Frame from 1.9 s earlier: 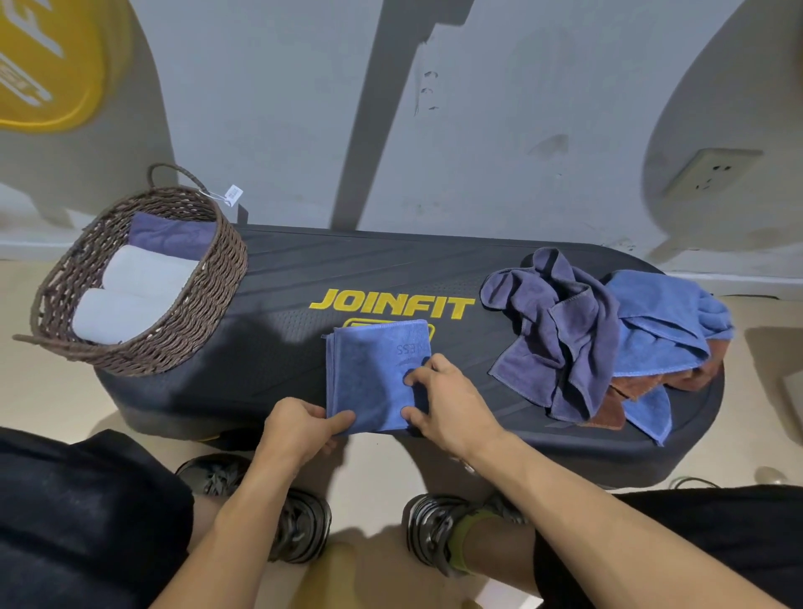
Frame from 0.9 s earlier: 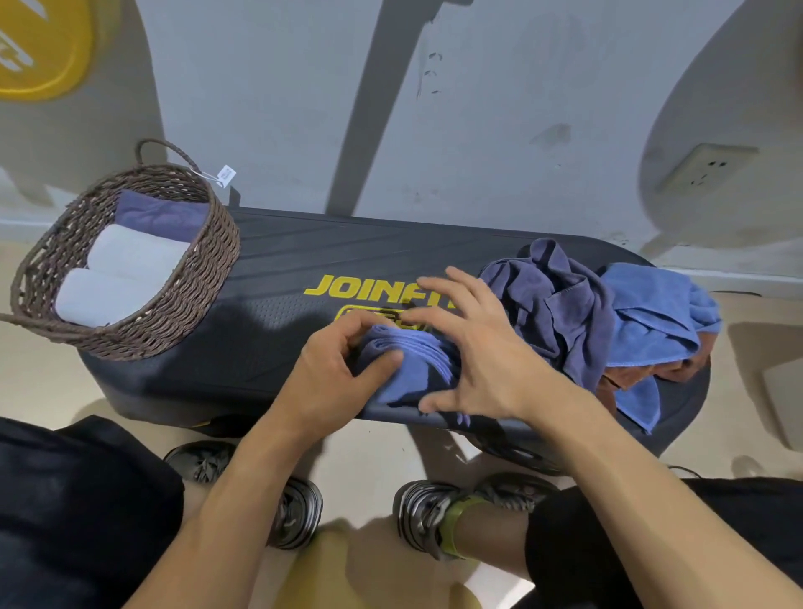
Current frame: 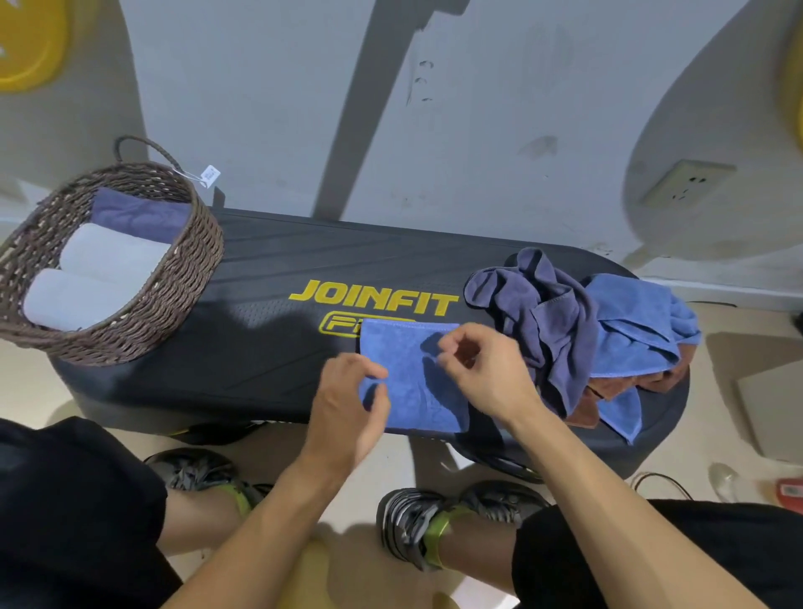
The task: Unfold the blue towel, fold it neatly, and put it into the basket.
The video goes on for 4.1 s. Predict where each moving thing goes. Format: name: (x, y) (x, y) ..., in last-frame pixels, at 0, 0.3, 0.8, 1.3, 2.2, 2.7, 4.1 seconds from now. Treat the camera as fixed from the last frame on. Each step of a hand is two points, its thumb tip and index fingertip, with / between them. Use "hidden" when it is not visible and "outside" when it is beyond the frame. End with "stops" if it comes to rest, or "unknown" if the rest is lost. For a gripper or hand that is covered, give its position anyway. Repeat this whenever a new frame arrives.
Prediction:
blue towel: (412, 375) (409, 369) (411, 385) (412, 385) (410, 382) (425, 363) (100, 192)
left hand: (373, 387)/(380, 376) (391, 439)/(384, 390) (379, 377)/(371, 379) (375, 366)/(357, 378) (378, 366)/(358, 401) (428, 330)/(404, 339) (59, 173)/(61, 178)
right hand: (444, 355)/(444, 352) (417, 449)/(414, 384) (435, 379)/(442, 380) (441, 368)/(448, 370) (457, 355)/(471, 366) (460, 359)/(482, 350) (129, 175)/(147, 195)

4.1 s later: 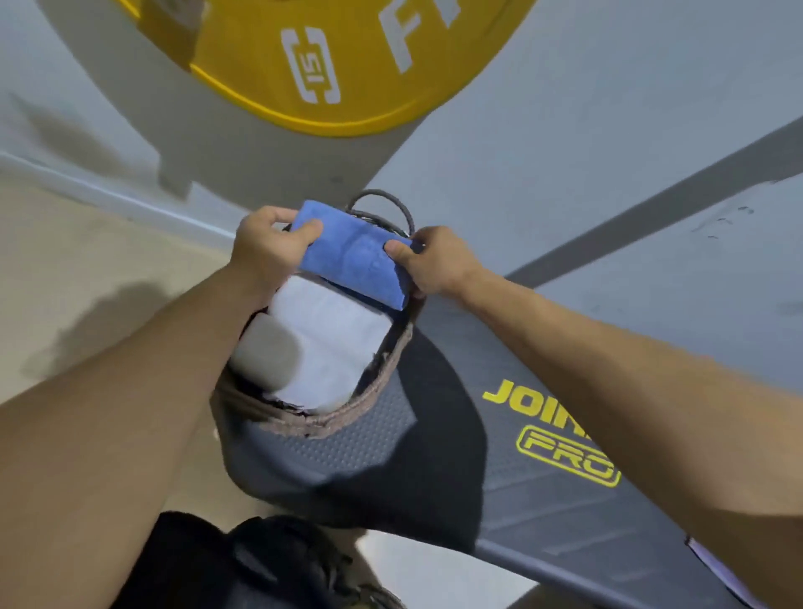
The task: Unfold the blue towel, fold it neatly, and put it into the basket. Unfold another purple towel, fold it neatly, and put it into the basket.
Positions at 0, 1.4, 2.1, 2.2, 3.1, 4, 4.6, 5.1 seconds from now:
blue towel: (355, 254) (369, 265) (361, 264) stops
purple towel: outside outside outside outside outside (617, 484) (699, 441) (633, 444)
left hand: (315, 222)/(308, 223) (342, 267)/(341, 235) (752, 504)/(739, 492) (784, 544)/(769, 520) outside (572, 423)/(573, 424) (587, 331)/(584, 342) (526, 349)/(524, 348)
right hand: (389, 242)/(408, 271) (412, 277)/(406, 256) outside outside outside (675, 494)/(687, 500) (766, 440)/(784, 447) (723, 470)/(730, 468)

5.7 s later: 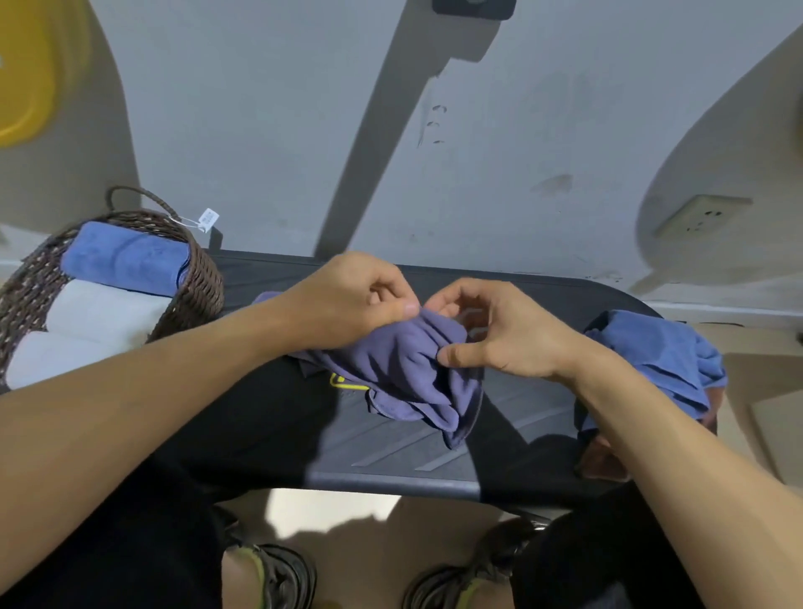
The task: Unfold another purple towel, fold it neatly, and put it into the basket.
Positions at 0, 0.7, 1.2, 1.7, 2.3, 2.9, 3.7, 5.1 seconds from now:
purple towel: (401, 363) (389, 322) (425, 318) (425, 358) (431, 342) (415, 336) (402, 332) (406, 353)
left hand: (411, 307)/(413, 310) (303, 196)/(303, 206) (337, 260)/(333, 262) (291, 337)/(283, 333) (380, 283)/(390, 241) (364, 222)/(384, 244) (347, 254)/(339, 248) (331, 277)/(325, 246)
right hand: (442, 355)/(432, 323) (467, 334)/(462, 336) (522, 265)/(509, 276) (530, 351)/(557, 345) (415, 281)/(412, 240) (397, 317)/(427, 264) (434, 374)/(449, 366) (507, 282)/(508, 283)

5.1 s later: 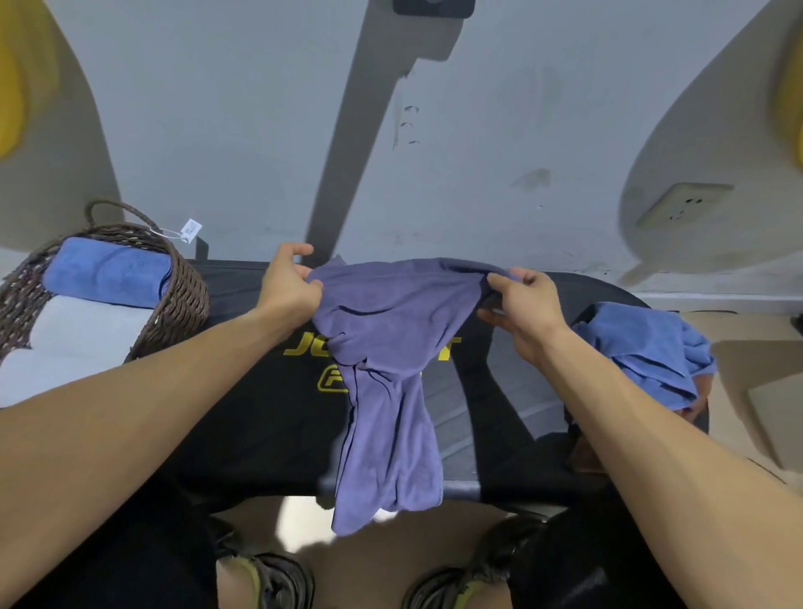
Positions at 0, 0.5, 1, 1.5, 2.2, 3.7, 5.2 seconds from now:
purple towel: (393, 354) (392, 373) (402, 387) (399, 383) (392, 371) (387, 378) (392, 356)
left hand: (313, 282)/(307, 251) (346, 343)/(334, 346) (334, 330)/(315, 344) (330, 301)/(329, 308) (323, 316)/(301, 333) (361, 390)/(345, 386) (354, 374)/(355, 375)
right hand: (488, 279)/(490, 279) (409, 358)/(425, 369) (457, 421)/(473, 429) (485, 315)/(509, 327) (473, 327)/(481, 333) (396, 435)/(412, 420) (417, 364)/(435, 364)

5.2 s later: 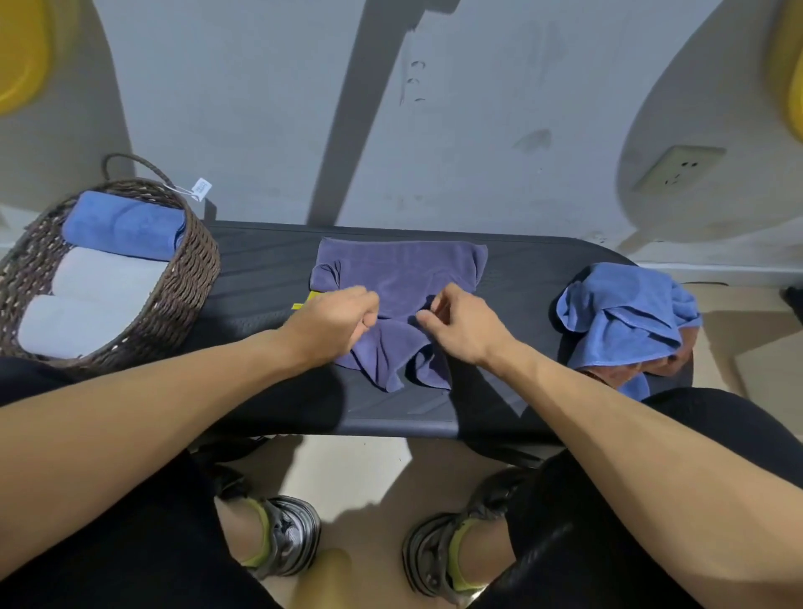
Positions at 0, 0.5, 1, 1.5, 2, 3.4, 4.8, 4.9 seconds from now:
purple towel: (397, 305) (396, 307) (398, 310) (406, 321) (412, 315) (406, 303) (394, 339) (395, 339)
left hand: (360, 322)/(361, 322) (390, 379)/(384, 374) (371, 310)/(385, 305) (348, 294)/(367, 298) (342, 275)/(343, 274) (267, 251)/(285, 261) (306, 390)/(299, 403) (309, 389)/(302, 400)
right hand: (420, 312)/(437, 314) (408, 372)/(411, 369) (416, 314)/(421, 320) (469, 352)/(467, 358) (486, 303)/(474, 312) (507, 293)/(522, 306) (357, 299)/(376, 291) (345, 296)/(368, 290)

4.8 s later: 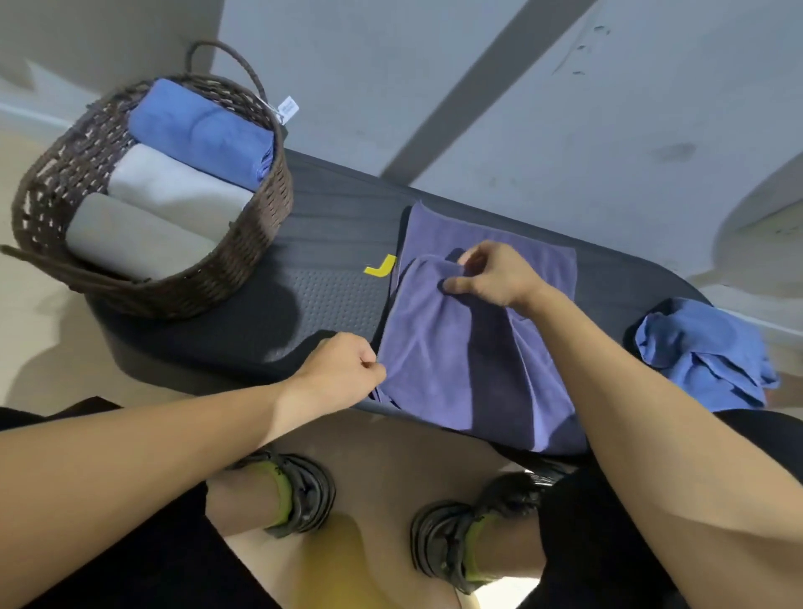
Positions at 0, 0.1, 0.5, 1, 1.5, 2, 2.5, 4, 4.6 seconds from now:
purple towel: (477, 334) (475, 334) (467, 320) (455, 325) (445, 322) (434, 320) (414, 307) (410, 300) (409, 334)
left hand: (374, 367)/(362, 378) (376, 366)/(365, 375) (388, 319)/(376, 335) (353, 366)/(355, 364) (347, 355)/(347, 357) (335, 338)/(332, 349) (305, 344)/(290, 359) (294, 336)/(290, 342) (302, 317)/(290, 316)
right hand: (442, 281)/(463, 277) (428, 274)/(446, 272) (442, 252)/(454, 240) (424, 208)/(427, 218) (416, 210)/(417, 217) (409, 209)/(416, 205) (397, 180)/(392, 184) (478, 381)/(493, 390) (466, 373)/(483, 392)

